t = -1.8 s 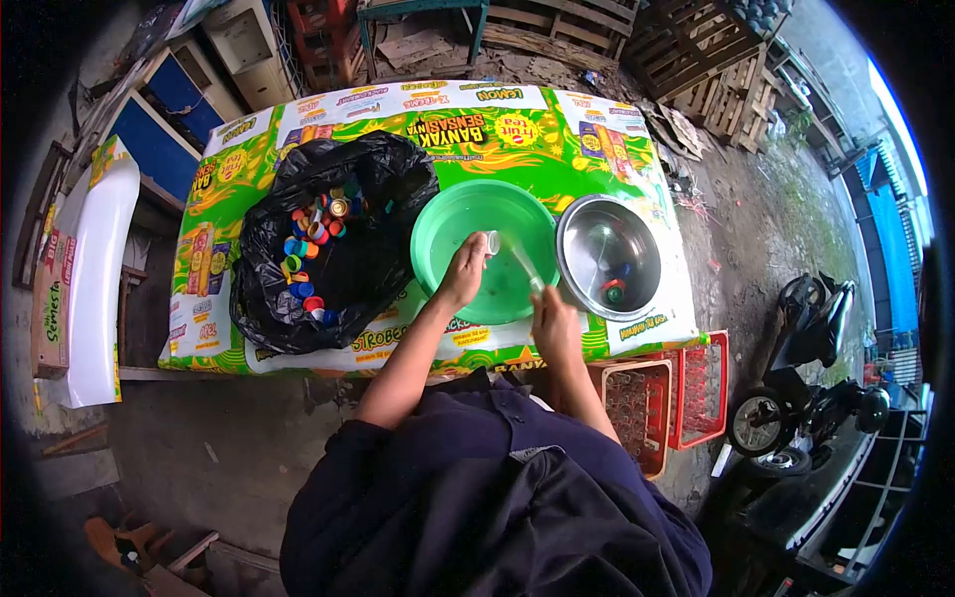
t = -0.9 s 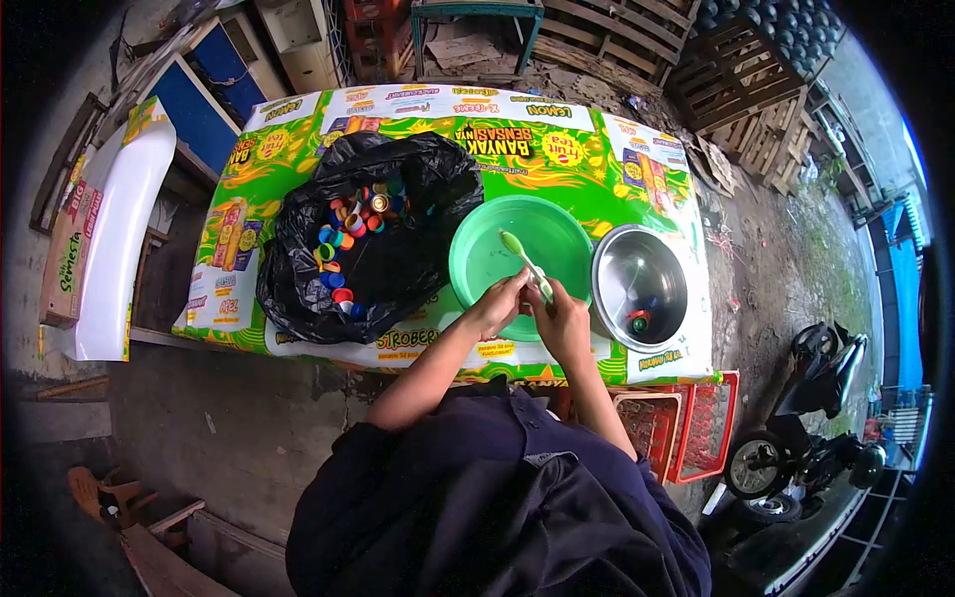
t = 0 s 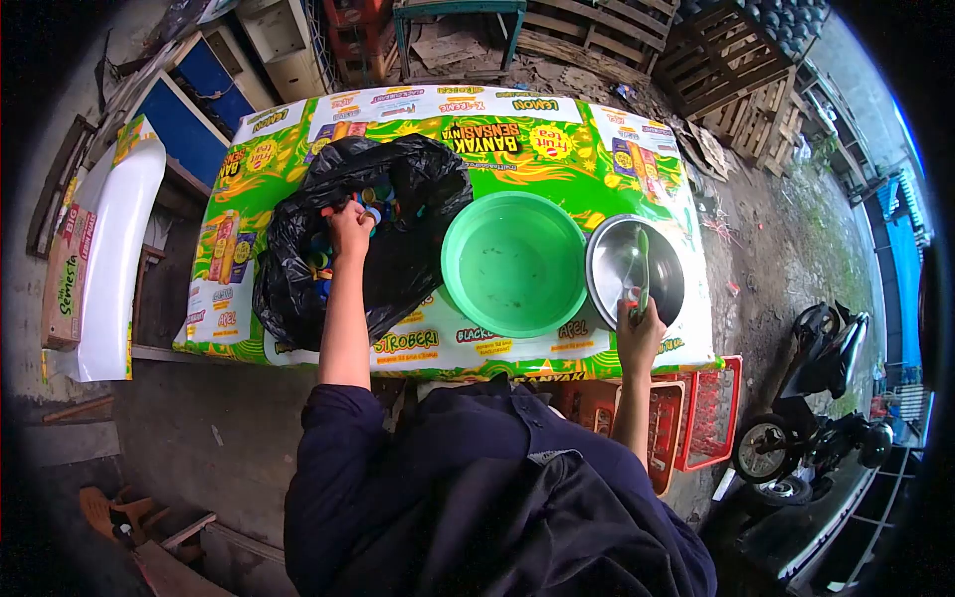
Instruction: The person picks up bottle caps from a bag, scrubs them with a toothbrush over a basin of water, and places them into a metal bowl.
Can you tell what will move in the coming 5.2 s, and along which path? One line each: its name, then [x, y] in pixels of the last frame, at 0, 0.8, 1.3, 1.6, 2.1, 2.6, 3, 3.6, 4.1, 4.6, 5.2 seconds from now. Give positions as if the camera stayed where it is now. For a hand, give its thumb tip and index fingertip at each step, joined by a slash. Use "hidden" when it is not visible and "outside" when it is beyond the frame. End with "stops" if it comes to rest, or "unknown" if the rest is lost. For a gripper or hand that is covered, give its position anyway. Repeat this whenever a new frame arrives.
green and white toothbrush: [643, 272] [634, 286] [632, 289] [620, 288] [569, 290] [544, 298] [561, 296] [549, 286] [555, 282] [562, 268] [661, 269]
yellow bottle cap: hidden [511, 268] [517, 274] [528, 264] [535, 271] [529, 269] [527, 260] [522, 260] [521, 257] [535, 276] hidden
left hand: [365, 216]/[360, 211] [508, 280]/[511, 265] [513, 285]/[518, 267] [529, 280]/[526, 257] [539, 285]/[523, 240] [537, 281]/[515, 239] [534, 275]/[523, 239] [511, 254]/[526, 259] [512, 255]/[520, 254] [525, 270]/[542, 274] [414, 239]/[393, 227]
right hand: [624, 303]/[635, 295] [614, 318]/[625, 309] [612, 322]/[624, 313] [600, 319]/[614, 310] [572, 321]/[577, 322] [555, 333]/[561, 335] [566, 327]/[572, 331] [553, 318]/[560, 318] [554, 315]/[561, 317] [547, 302]/[559, 287] [631, 298]/[665, 283]

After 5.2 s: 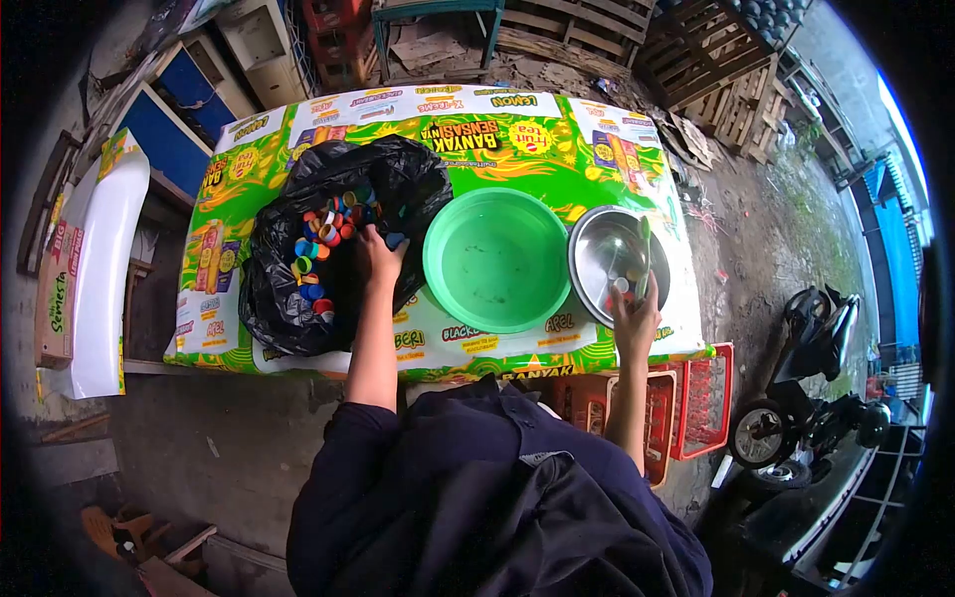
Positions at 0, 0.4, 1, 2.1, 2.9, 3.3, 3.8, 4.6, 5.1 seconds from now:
green and white toothbrush: [645, 258] [632, 264] [631, 283] [528, 281] [541, 288] [539, 284] [545, 283] [565, 278] [532, 280]
blue bottle cap: [394, 240] [409, 243] hidden [507, 261] [499, 266] [498, 269] [499, 267] stops
left hand: [397, 240]/[375, 229] [423, 248]/[405, 219] [502, 282]/[517, 232] [513, 270]/[496, 225] [508, 274]/[482, 231] [510, 275]/[481, 231] [512, 271]/[486, 229] [503, 236]/[499, 244] [492, 241]/[513, 256]
right hand: [616, 289]/[650, 272] [606, 300]/[632, 281] [602, 315]/[624, 301] [543, 315]/[546, 280] [543, 325]/[550, 289] [538, 321]/[545, 284] [551, 319]/[558, 282] [571, 311]/[577, 278] [541, 313]/[549, 277]

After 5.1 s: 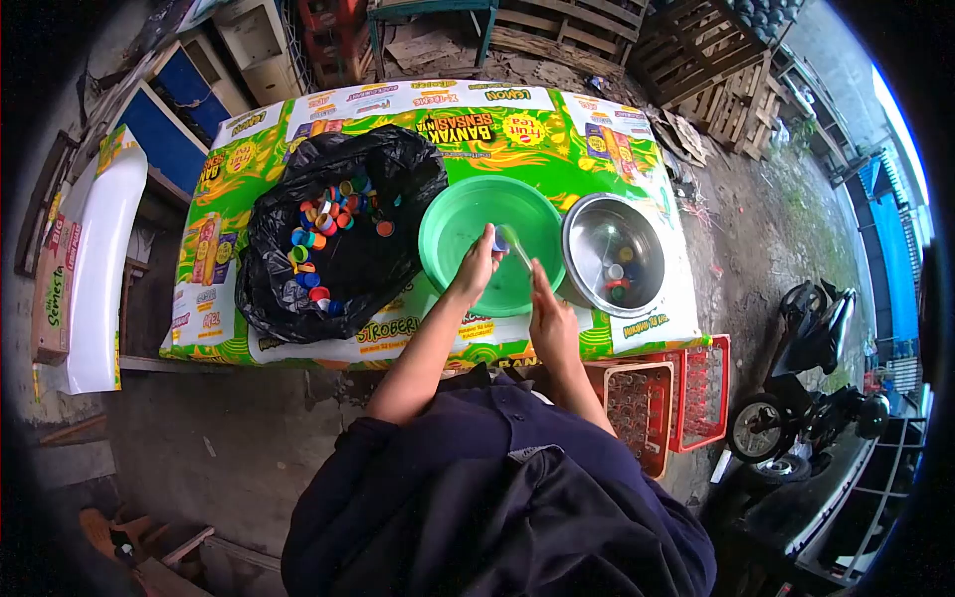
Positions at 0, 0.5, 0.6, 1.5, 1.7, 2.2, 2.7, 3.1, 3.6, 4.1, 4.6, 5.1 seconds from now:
green and white toothbrush: [527, 261] [531, 240] [538, 238] [550, 248] [490, 252] [484, 250] [484, 256] [500, 238] [471, 253] [512, 224] [558, 230] [548, 236]
blue bottle cap: [498, 243] [517, 262] [527, 259] [606, 294] stops
blue bottle cap: hidden hidden hidden [398, 234] [471, 255] [503, 268] [502, 271] [505, 262] [498, 269] [503, 240] [514, 254] [489, 252]
orange-red bottle cap: [384, 228] [384, 228] [384, 228] hidden hidden hidden hidden hidden hidden [460, 257] [416, 259] [378, 261]
left hand: [486, 224]/[508, 240] [503, 247]/[525, 259] [494, 245]/[512, 256] [396, 235]/[394, 224] [467, 251]/[474, 235] [485, 261]/[499, 256] [488, 260]/[500, 254] [495, 262]/[505, 252] [469, 240]/[499, 236] [435, 232]/[463, 224] [410, 246]/[401, 214] [493, 265]/[494, 243]
right hand: [536, 295]/[543, 258] [508, 277]/[524, 248] [518, 270]/[535, 244] [536, 285]/[552, 255] [486, 288]/[493, 245] [513, 278]/[506, 251] [512, 280]/[503, 249] [514, 278]/[512, 249] [507, 281]/[501, 251] [504, 257]/[511, 224] [516, 272]/[523, 248] [518, 280]/[533, 240]

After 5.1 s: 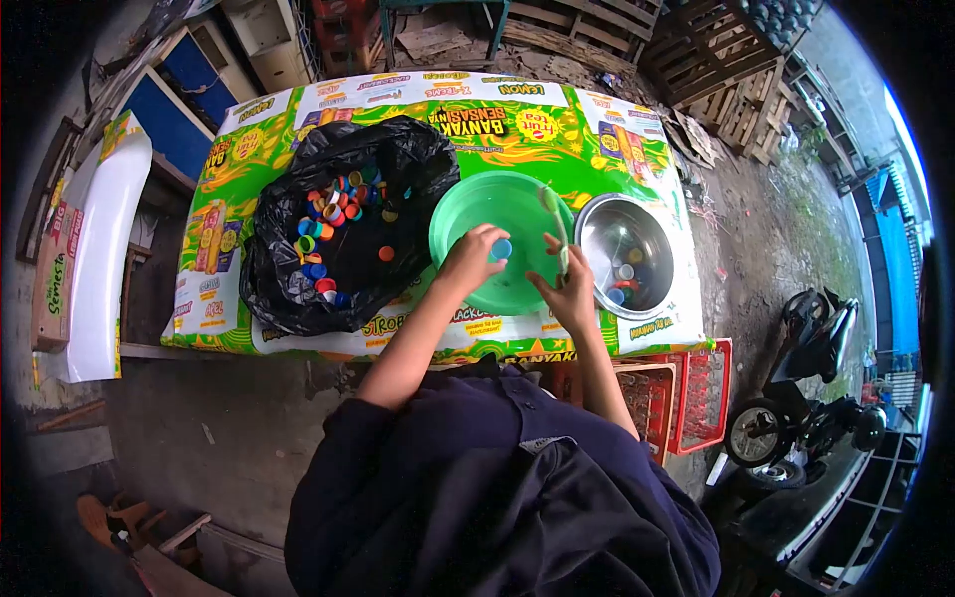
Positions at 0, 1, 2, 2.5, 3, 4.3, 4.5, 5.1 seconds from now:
green and white toothbrush: [561, 236] [580, 247] [549, 270] [555, 271] [555, 271] [551, 229] [532, 225] [635, 240]
blue bottle cap: [500, 249] [501, 259] [521, 250] [517, 248] [513, 241] [516, 253] [530, 255] [621, 247]
left hand: [504, 262]/[505, 240] [496, 270]/[502, 250] [524, 262]/[498, 213] [522, 260]/[494, 213] [517, 251]/[500, 217] [500, 239]/[520, 252] [510, 243]/[529, 251] [399, 255]/[394, 243]
right hand: [530, 279]/[546, 239] [552, 284]/[567, 249] [558, 298]/[564, 300] [560, 307]/[566, 307] [564, 302]/[570, 308] [544, 269]/[555, 259] [522, 267]/[534, 246] [609, 272]/[635, 252]

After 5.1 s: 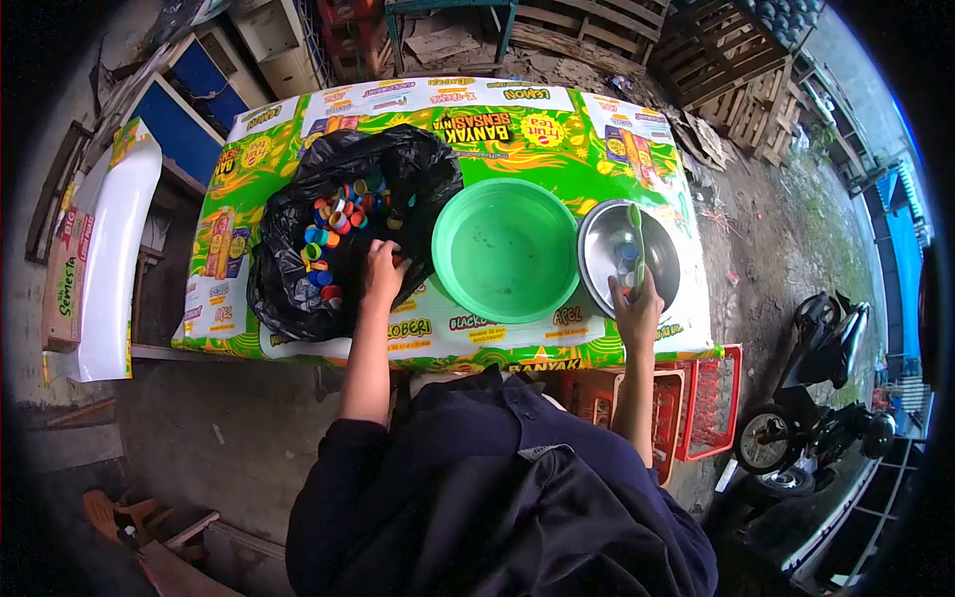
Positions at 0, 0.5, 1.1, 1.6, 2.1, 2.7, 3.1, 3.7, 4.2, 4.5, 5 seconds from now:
green and white toothbrush: [639, 248] [639, 260] [632, 266] [568, 269] [550, 278] [556, 278] [578, 263] [550, 263] [525, 267] [539, 250] [595, 225]
orange-red bottle cap: [395, 260] [464, 230] [510, 258] [514, 257] [512, 255] [511, 251] [539, 197] [515, 240] [508, 248] [501, 252] hidden
left hand: [404, 263]/[398, 251] [469, 238]/[467, 227] [509, 270]/[510, 257] [518, 271]/[506, 229] [518, 262]/[493, 225] [516, 259]/[511, 244] [543, 220]/[539, 209] [499, 228]/[523, 240] [493, 231]/[519, 246] [494, 238]/[515, 252] [426, 228]/[426, 218]
right hand: [612, 280]/[638, 260] [611, 293]/[636, 277] [607, 300]/[627, 283] [568, 307]/[579, 273] [560, 316]/[562, 281] [566, 314]/[565, 280] [586, 303]/[586, 270] [559, 298]/[565, 260] [540, 304]/[540, 269] [546, 281]/[550, 248] [581, 251]/[589, 250]

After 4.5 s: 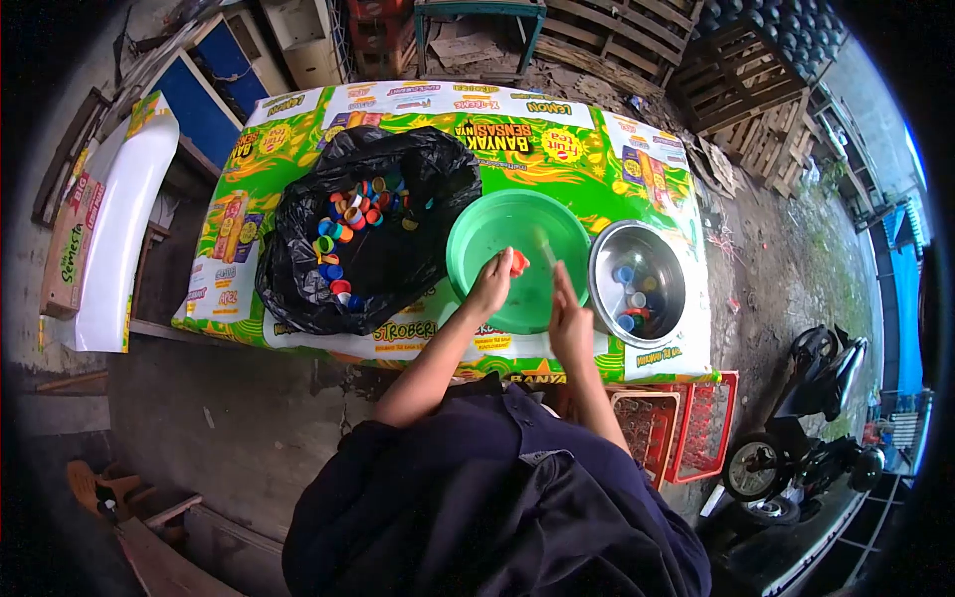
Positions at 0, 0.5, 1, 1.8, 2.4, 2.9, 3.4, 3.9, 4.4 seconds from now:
green and white toothbrush: [554, 264] [609, 244] [640, 265] [641, 289] [569, 285] [547, 292] [560, 286] [552, 288] [542, 279]
gold bottle cap: [409, 224] [403, 232] [398, 241] [523, 275] [531, 266] [529, 266] [530, 266] [526, 260] [531, 252]
left hand: [510, 248]/[529, 264] [443, 231]/[443, 222] [410, 237]/[402, 235] [519, 278]/[535, 259] [536, 278]/[520, 251] [536, 274]/[511, 253] [539, 276]/[514, 255] [533, 270]/[506, 248] [512, 250]/[535, 245]
right hand: [557, 295]/[564, 263] [594, 268]/[601, 268] [618, 297]/[631, 286] [619, 319]/[634, 307] [573, 323]/[577, 308] [561, 327]/[563, 314] [563, 316]/[568, 306] [563, 323]/[567, 312] [554, 314]/[559, 296]

